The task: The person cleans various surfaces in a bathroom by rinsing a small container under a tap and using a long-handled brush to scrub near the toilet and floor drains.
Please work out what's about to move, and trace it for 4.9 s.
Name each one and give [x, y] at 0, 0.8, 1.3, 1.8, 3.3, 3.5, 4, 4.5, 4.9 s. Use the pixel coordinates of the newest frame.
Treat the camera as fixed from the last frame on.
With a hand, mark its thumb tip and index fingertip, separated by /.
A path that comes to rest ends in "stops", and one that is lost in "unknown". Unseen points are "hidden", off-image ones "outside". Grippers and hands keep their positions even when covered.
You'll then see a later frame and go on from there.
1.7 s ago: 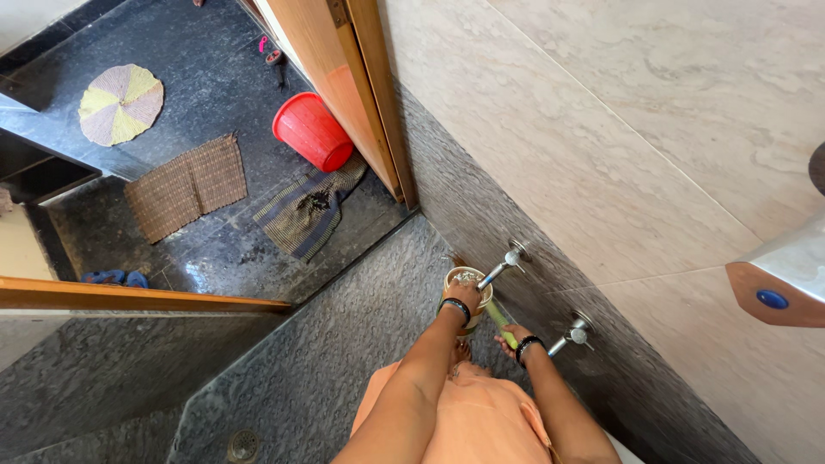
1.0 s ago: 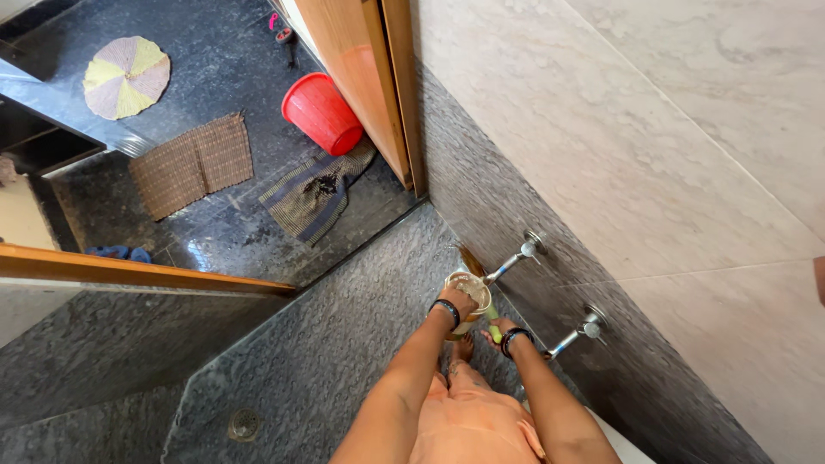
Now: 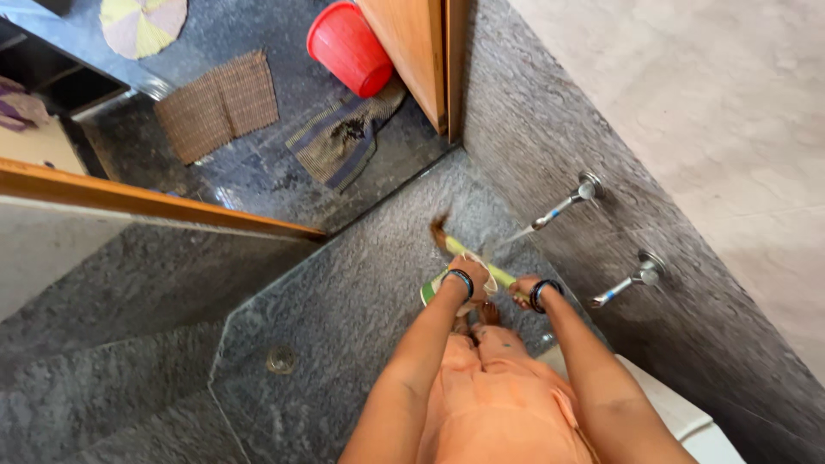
small white plastic container: [458, 284] [443, 307] [483, 275] [532, 231] [554, 198] [557, 196] [566, 204] [580, 203] [583, 203]
green-handled broom: [482, 263] [499, 278] [514, 257] [499, 223] [515, 190] [513, 183] [527, 182] [549, 178] [555, 176]
left hand: [479, 295]/[479, 283] [484, 300]/[476, 280] [513, 282]/[500, 264] [532, 250]/[527, 249] [546, 198]/[534, 191] [574, 199]/[538, 190] [570, 201]/[544, 197] [573, 198]/[556, 198] [575, 199]/[557, 199]
right hand: [504, 291]/[506, 289] [536, 302]/[526, 284] [531, 289]/[529, 286] [546, 259]/[543, 253] [557, 217]/[558, 222] [559, 217]/[557, 222] [573, 218]/[574, 223] [592, 212]/[594, 218] [596, 209]/[598, 215]

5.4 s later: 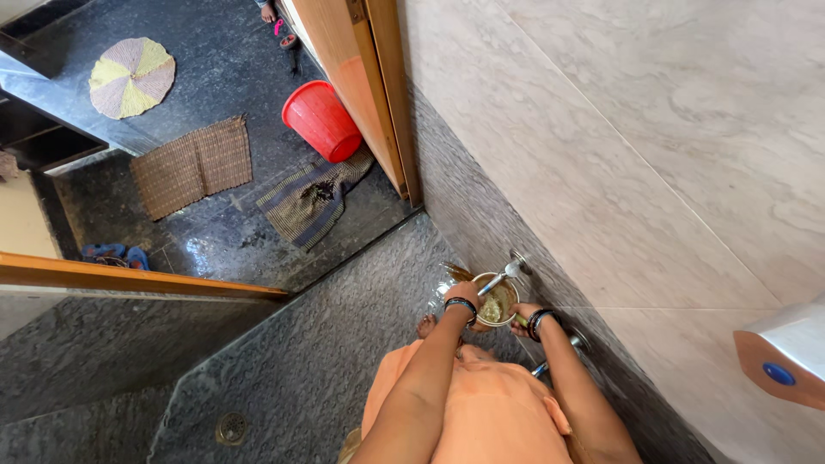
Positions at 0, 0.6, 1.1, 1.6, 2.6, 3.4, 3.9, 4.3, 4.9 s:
green-handled broom: [465, 277] [469, 277] [516, 321] [474, 272] [473, 275] [469, 274] stops
left hand: [483, 299]/[473, 295] [484, 298]/[475, 294] [489, 295]/[479, 291] [485, 295]/[478, 289] [473, 297]/[475, 293] [462, 299]/[471, 287] stops
right hand: [503, 308]/[506, 313] [502, 310]/[504, 313] [503, 301]/[503, 317] [503, 310]/[502, 321] [499, 316]/[501, 324] [492, 316]/[495, 324] stops

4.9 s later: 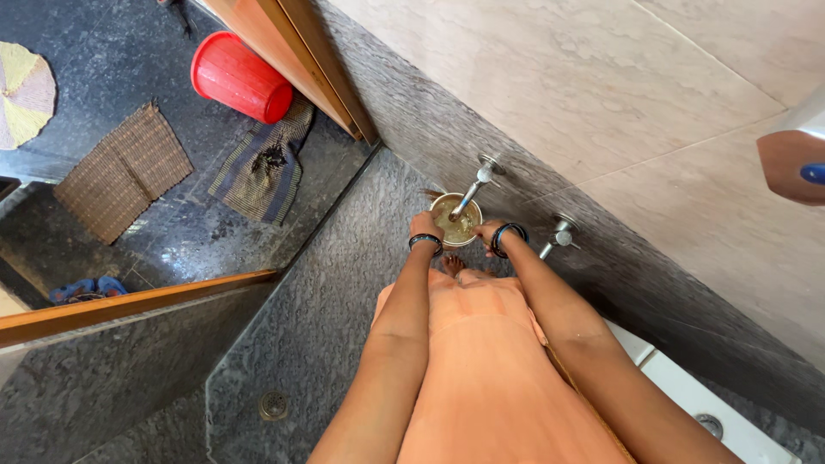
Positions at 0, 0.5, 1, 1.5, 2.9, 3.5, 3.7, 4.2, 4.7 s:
green-handled broom: [433, 195] [434, 194] [433, 194] [433, 195] [433, 197] [434, 197] [431, 196] [435, 197] [489, 217]
left hand: [434, 228]/[440, 210] [434, 227]/[442, 209] [435, 227]/[440, 209] [434, 226]/[440, 210] [435, 229]/[440, 212] [434, 227]/[436, 213] [432, 227]/[439, 204] [438, 222]/[424, 217] [429, 219]/[424, 218]
right hand: [468, 230]/[475, 238] [470, 230]/[475, 237] [469, 230]/[476, 238] [469, 230]/[476, 238] [468, 230]/[475, 238] [468, 231]/[475, 238] [468, 231]/[475, 237] [474, 232]/[479, 237] [491, 191]/[493, 215]

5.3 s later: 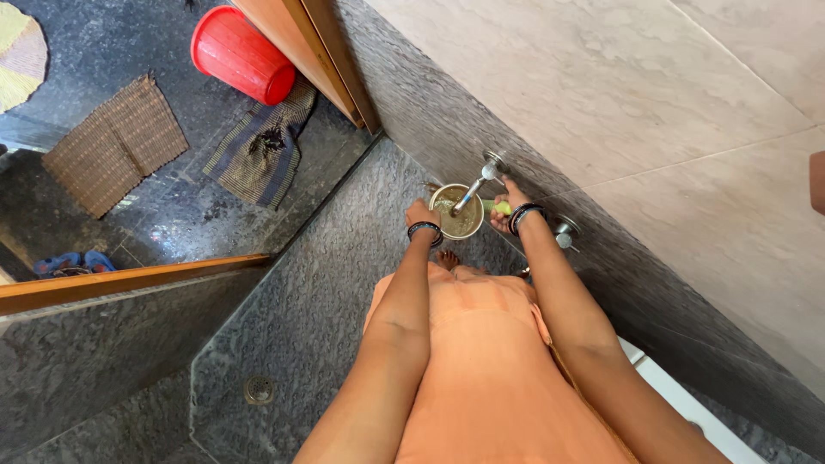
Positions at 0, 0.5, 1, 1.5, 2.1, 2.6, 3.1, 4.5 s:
small white plastic container: [456, 211] [455, 214] [453, 213] [453, 214] [452, 214] [441, 219] [408, 235] [352, 248]
green-handled broom: [490, 205] [489, 207] [489, 205] [489, 205] [483, 208] [471, 215] [438, 214] [368, 217]
chrome tap handle: [490, 171] [490, 171] [490, 170] [492, 169] [493, 166] [490, 171] [474, 161] [474, 161]
left hand: [430, 208]/[425, 205] [430, 209]/[425, 206] [429, 211]/[423, 209] [430, 213]/[424, 210] [428, 214]/[422, 211] [417, 219]/[412, 218] [390, 246]/[386, 246] [342, 267]/[340, 270]
right hand: [505, 174]/[497, 200] [504, 173]/[501, 201] [506, 173]/[504, 201] [503, 174]/[505, 202] [495, 176]/[489, 205] [487, 179]/[474, 209] [450, 212]/[448, 222] [386, 241]/[390, 242]

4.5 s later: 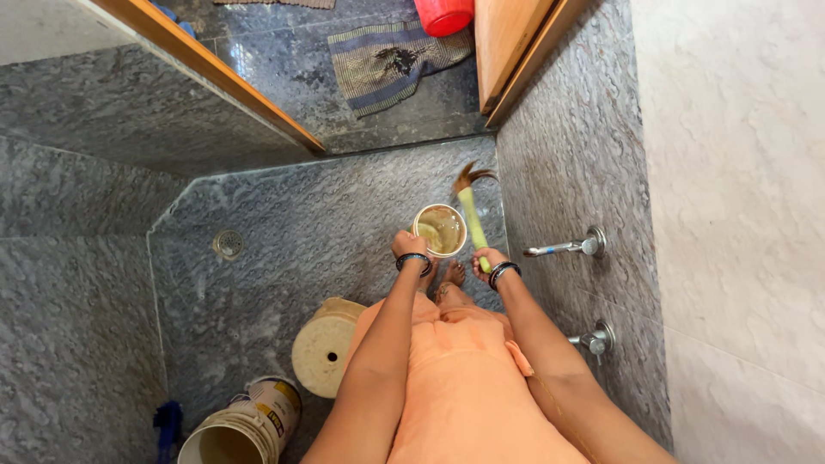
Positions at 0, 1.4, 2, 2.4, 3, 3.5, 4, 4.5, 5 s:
small white plastic container: [440, 231] [446, 231] [451, 230] [453, 230] [450, 227] [447, 223] [452, 211] [434, 212] [397, 191]
green-handled broom: [472, 218] [460, 200] [470, 195] [470, 196] [463, 196] [477, 197] [478, 203] [467, 182] [454, 166]
left hand: [419, 238]/[416, 239] [421, 233]/[416, 231] [447, 264]/[437, 242] [452, 269]/[434, 246] [453, 263]/[433, 244] [458, 248]/[437, 226] [457, 241]/[436, 218] [444, 241]/[424, 223] [409, 216]/[391, 199]
right hand: [469, 248]/[472, 252] [454, 240]/[459, 241] [464, 242]/[469, 241] [465, 243]/[470, 243] [461, 235]/[468, 238] [475, 233]/[477, 239] [491, 257]/[491, 250] [471, 231]/[472, 223] [470, 221]/[475, 206]

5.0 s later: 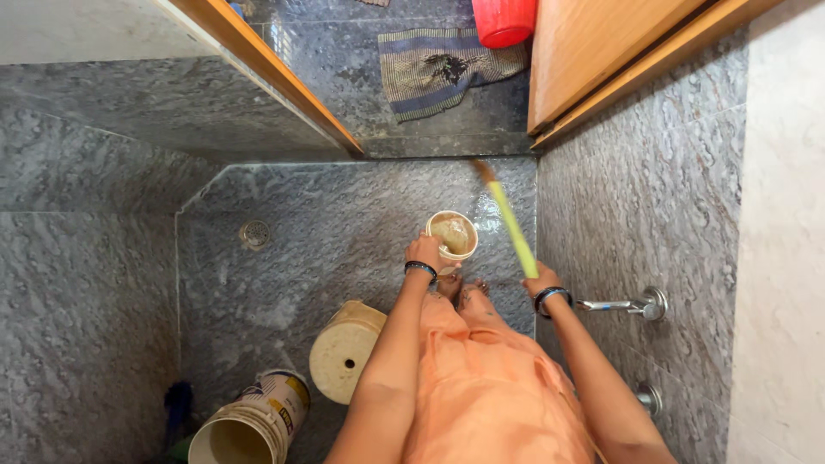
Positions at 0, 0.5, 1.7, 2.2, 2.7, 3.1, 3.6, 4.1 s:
small white plastic container: [450, 238] [436, 211] [458, 235] [463, 217] [479, 226] [494, 241] [493, 291] [562, 358]
green-handled broom: [508, 219] [463, 214] [471, 203] [439, 188] [434, 186] [468, 206] [498, 262] [483, 309]
left hand: [459, 266]/[441, 244] [448, 238]/[428, 223] [478, 231]/[444, 239] [488, 214]/[461, 230] [499, 214]/[472, 233] [507, 226]/[482, 250] [508, 275]/[502, 298] [552, 348]/[546, 373]
right hand: [516, 278]/[522, 262] [480, 240]/[476, 234] [484, 208]/[489, 209] [485, 204]/[488, 203] [479, 183]/[485, 181] [477, 205]/[485, 200] [524, 234]/[522, 230] [515, 284]/[511, 281]

